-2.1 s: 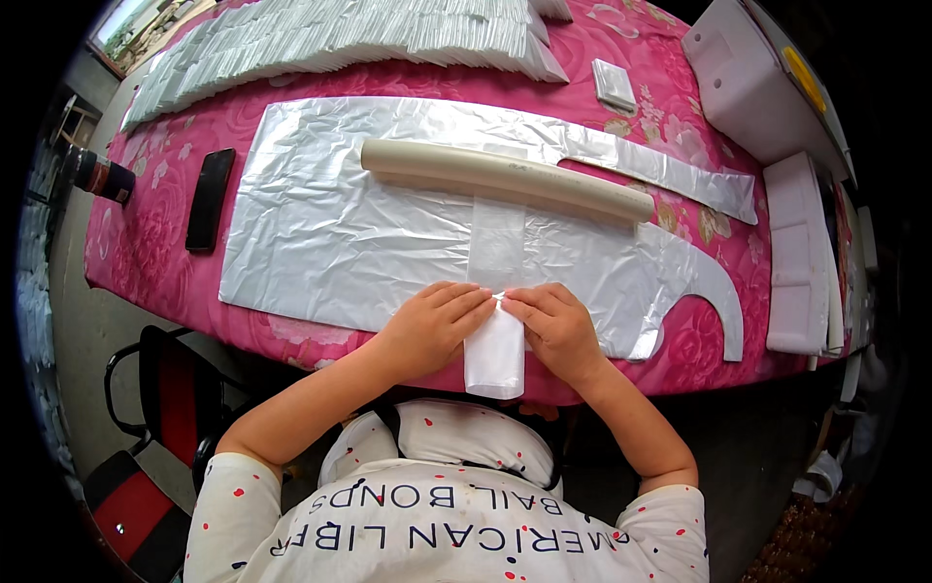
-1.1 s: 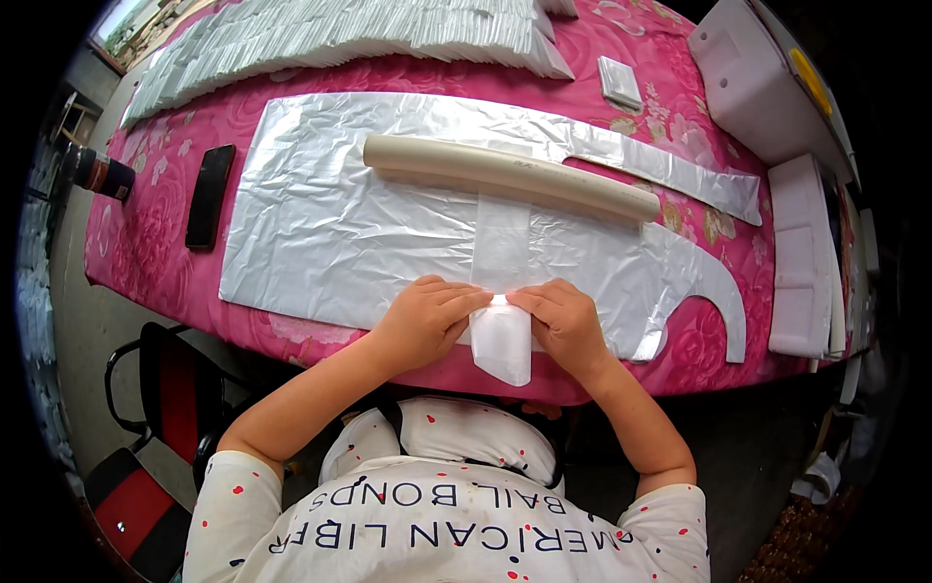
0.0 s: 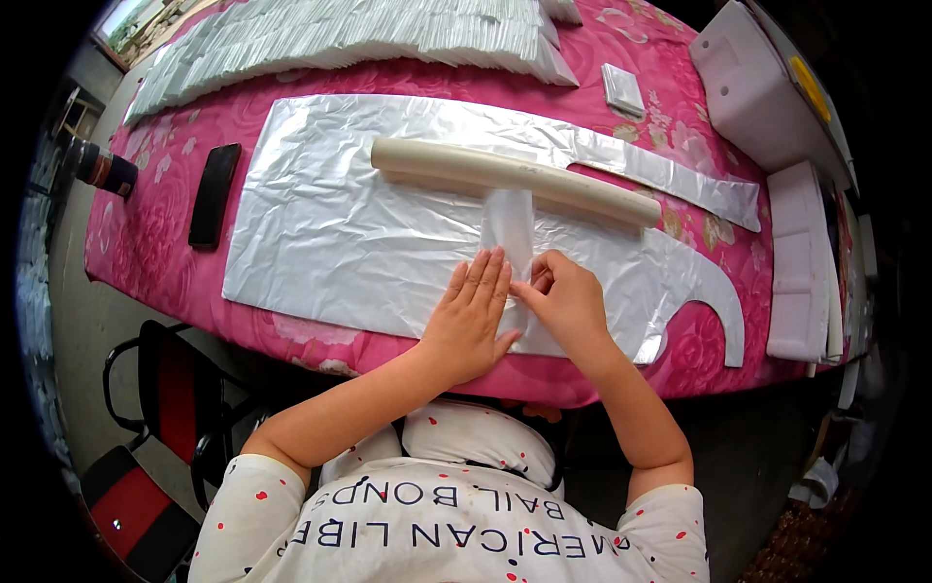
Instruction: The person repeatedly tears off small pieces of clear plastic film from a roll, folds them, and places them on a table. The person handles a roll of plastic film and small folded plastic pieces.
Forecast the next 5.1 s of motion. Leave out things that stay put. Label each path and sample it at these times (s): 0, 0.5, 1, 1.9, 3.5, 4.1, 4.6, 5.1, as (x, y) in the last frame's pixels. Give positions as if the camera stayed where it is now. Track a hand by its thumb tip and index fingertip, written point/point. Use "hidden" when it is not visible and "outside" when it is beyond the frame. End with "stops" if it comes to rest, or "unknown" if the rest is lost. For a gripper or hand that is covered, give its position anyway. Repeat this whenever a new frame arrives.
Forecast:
thin translucent plastic bag: (508, 245) (509, 245) (509, 265) (507, 267) (515, 245) (518, 257) (472, 243) (374, 361)
right hand: (519, 286)/(536, 278) (527, 284)/(511, 248) (534, 289)/(514, 275) (523, 310)/(513, 295) (525, 255)/(530, 282) (536, 291)/(551, 294) (442, 272)/(456, 221) (388, 389)/(375, 363)

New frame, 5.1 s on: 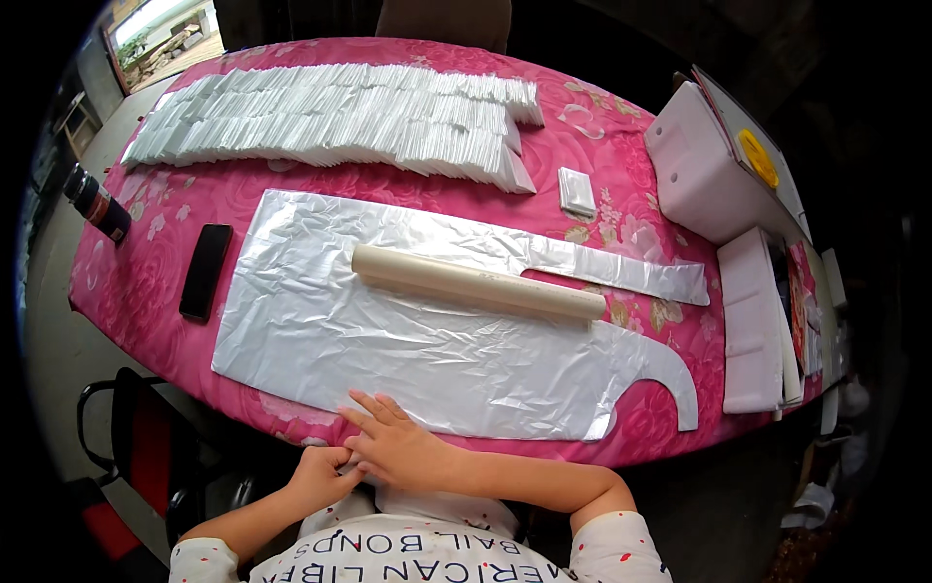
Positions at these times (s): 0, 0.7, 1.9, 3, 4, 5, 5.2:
cream plastic tube: (478, 283) (478, 283) (475, 355) stops
thin translucent plastic bag: (354, 442) (593, 201) stops
thin translucent plastic bag: (415, 324) (415, 324) (415, 324) (512, 371) (427, 354) (447, 360) (429, 357)
left hand: (364, 472)/(367, 461) (387, 468)/(396, 450) (492, 397)/(500, 351) (483, 392)/(483, 388) (360, 364)/(361, 355) (346, 359)/(346, 352) (349, 364)/(348, 356)
right hand: (362, 465)/(350, 442) (596, 202)/(611, 206) (659, 363)/(670, 343) (454, 457)/(454, 426) (478, 393)/(496, 391) (517, 387)/(533, 359) (437, 417)/(443, 373)

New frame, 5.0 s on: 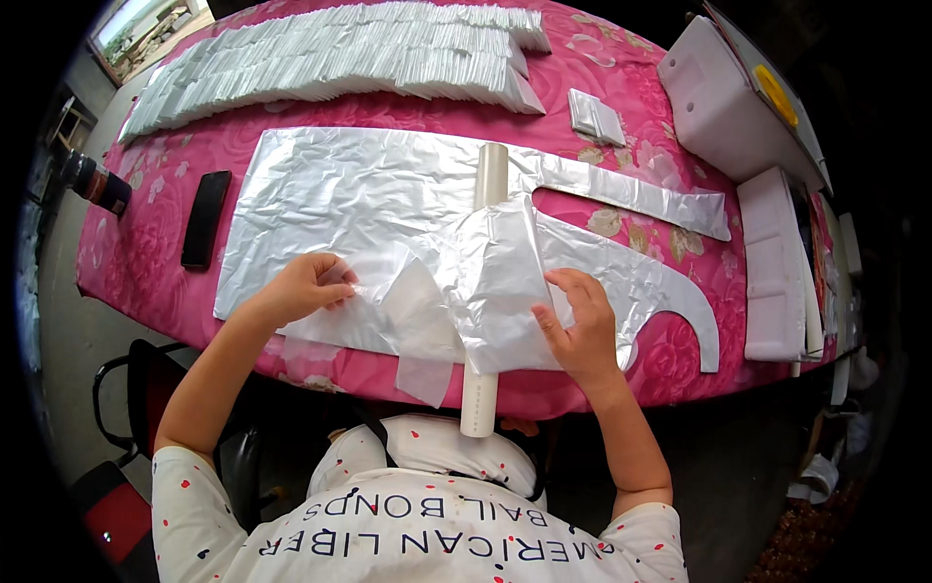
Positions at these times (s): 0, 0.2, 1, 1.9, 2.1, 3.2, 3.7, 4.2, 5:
thin translucent plastic bag: (459, 289) (439, 285) (437, 287) (415, 256) (414, 253) (420, 243) (426, 241) (426, 242) (389, 226)
left hand: (351, 291)/(351, 284) (354, 295)/(353, 288) (359, 291)/(363, 282) (299, 258)/(299, 254) (280, 249)/(278, 246) (473, 306)/(479, 259) (473, 306)/(478, 261) (470, 307)/(476, 259) (488, 305)/(491, 261)
right hand: (532, 311)/(548, 281) (447, 346)/(451, 295) (501, 272)/(480, 265) (506, 405)/(521, 403) (466, 419)/(482, 413) (489, 313)/(509, 328) (572, 153)/(562, 149) (736, 188)/(729, 175) (257, 217)/(267, 191)

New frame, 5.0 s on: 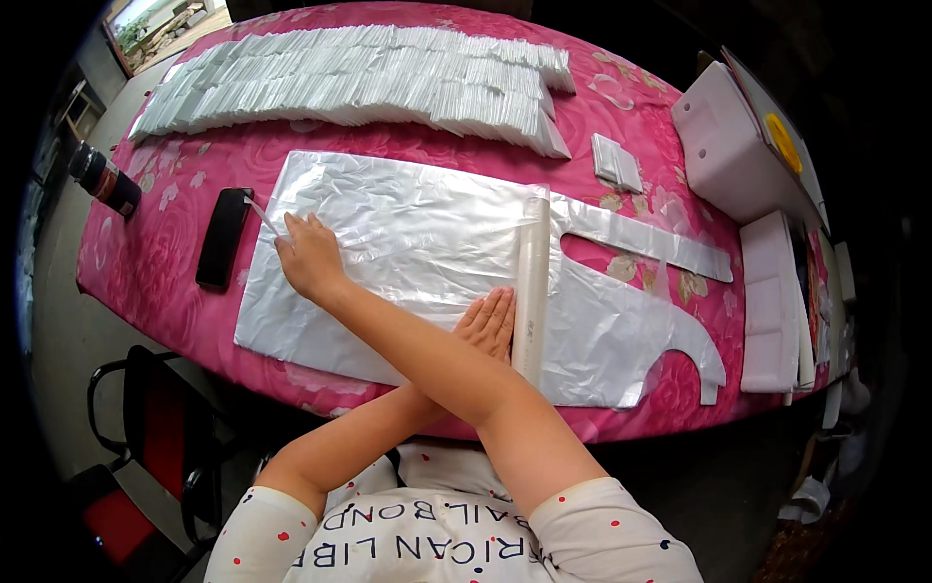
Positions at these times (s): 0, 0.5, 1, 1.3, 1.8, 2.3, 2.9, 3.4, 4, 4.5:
cream plastic tube: (530, 324) (530, 324) (500, 325) (375, 319) (295, 299) (285, 289) (425, 293) (449, 302) (425, 384) (429, 383)
thin translucent plastic bag: (415, 262) (398, 272) (382, 268) (384, 296) (320, 258) (309, 246) (435, 249) (451, 261) (450, 349) (451, 352)
left hand: (507, 343)/(513, 300) (485, 214)/(496, 213) (474, 196)/(486, 211) (278, 251)/(300, 249) (250, 382)/(234, 350) (286, 419)/(292, 371) (410, 454)/(421, 425) (419, 379)/(425, 375) (386, 449)/(402, 442) (391, 456)/(395, 444)
right hand: (277, 242)/(287, 215) (534, 347)/(538, 306) (494, 379)/(483, 323) (316, 471)/(275, 419) (280, 296)/(269, 263) (271, 251)/(301, 218) (400, 307)/(393, 263) (409, 342)/(422, 316) (543, 250)/(532, 249) (531, 266)/(530, 274)

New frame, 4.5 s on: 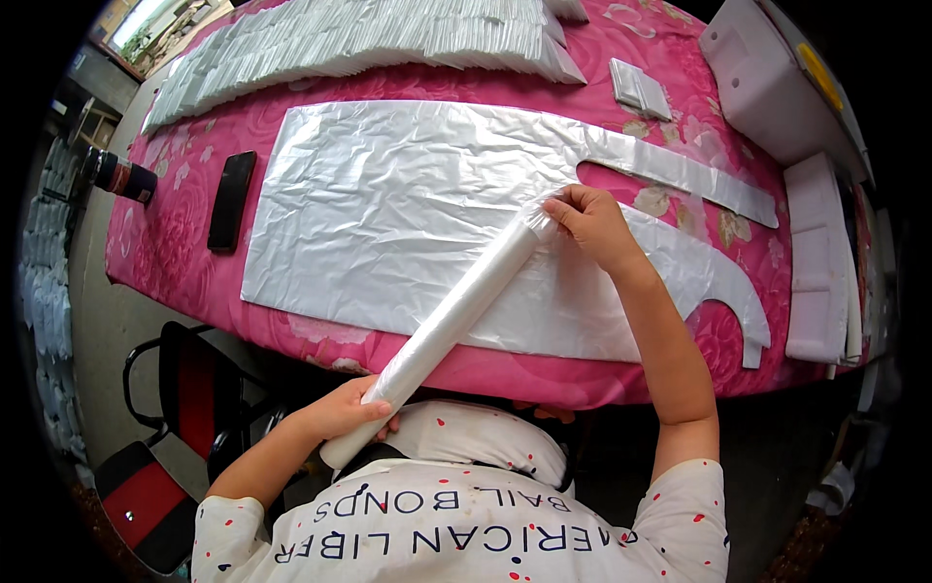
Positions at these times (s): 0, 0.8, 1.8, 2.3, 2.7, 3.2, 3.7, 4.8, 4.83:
cream plastic tube: (441, 331) (501, 297) (611, 228) (511, 306) (516, 170) (512, 179) stops
thin translucent plastic bag: (469, 297) (490, 253) (490, 259) (486, 263) (484, 268) (480, 291) (487, 282) (489, 242) (489, 242)
left hand: (394, 409)/(407, 398) (459, 311)/(474, 274) (467, 414)/(499, 349) (473, 386)/(510, 356) (476, 389)/(511, 363) (444, 382)/(476, 362) (459, 324)/(472, 282) (472, 297)/(484, 254) (471, 293)/(484, 253)
right hand: (552, 201)/(553, 210) (564, 168)/(564, 176) (619, 258)/(626, 213) (533, 321)/(509, 285) (527, 188)/(506, 151) (503, 350)/(466, 324) (507, 308)/(497, 295) (515, 279)/(498, 243) (517, 276)/(500, 240)

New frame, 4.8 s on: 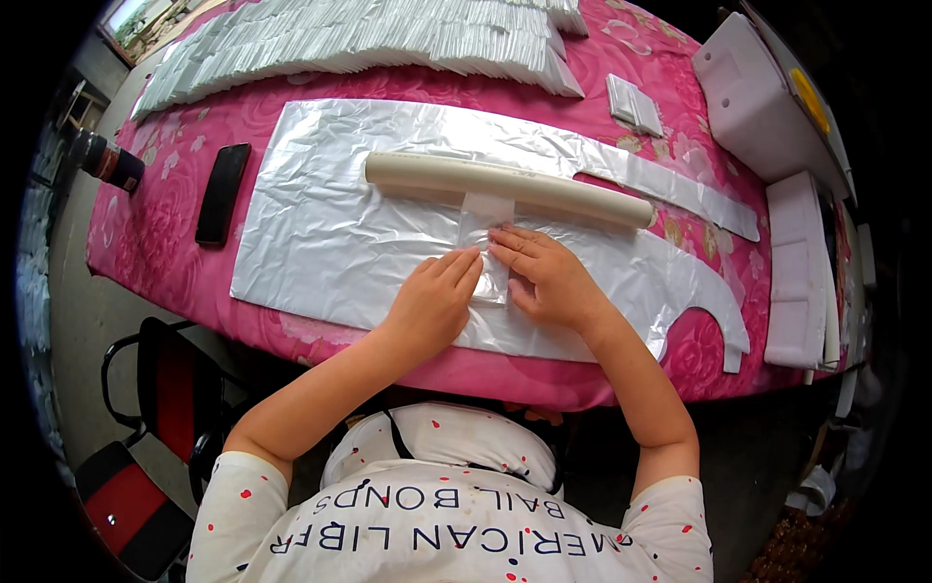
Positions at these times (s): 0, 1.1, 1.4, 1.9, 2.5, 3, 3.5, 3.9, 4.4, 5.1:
cream plastic tube: (511, 185) (511, 185) (511, 185) (511, 185) (511, 185) (511, 185) (511, 185) (513, 211) (553, 272) (566, 296)
thin translucent plastic bag: (486, 248) (475, 277) (488, 276) (487, 288) (356, 373) (529, 222) (656, 114) stops
thin translucent plastic bag: (422, 236) (422, 236) (422, 236) (422, 236) (422, 236) (422, 236) (422, 236) (422, 236) (422, 236) (567, 252)
left hand: (464, 297)/(479, 258) (461, 306)/(434, 246) (493, 315)/(486, 245) (499, 324)/(472, 241) (372, 378)/(385, 382) (416, 388)/(422, 357) (421, 388)/(431, 363) (465, 339)/(479, 284) (555, 363)/(567, 296) (556, 380)/(574, 319)
right hand: (510, 281)/(495, 246) (488, 283)/(506, 305) (490, 282)/(505, 304) (522, 308)/(530, 291) (344, 391)/(336, 335) (550, 230)/(554, 221) (649, 118)/(664, 114) (577, 279)/(587, 237) (644, 304)/(655, 268) (716, 311)/(717, 303)

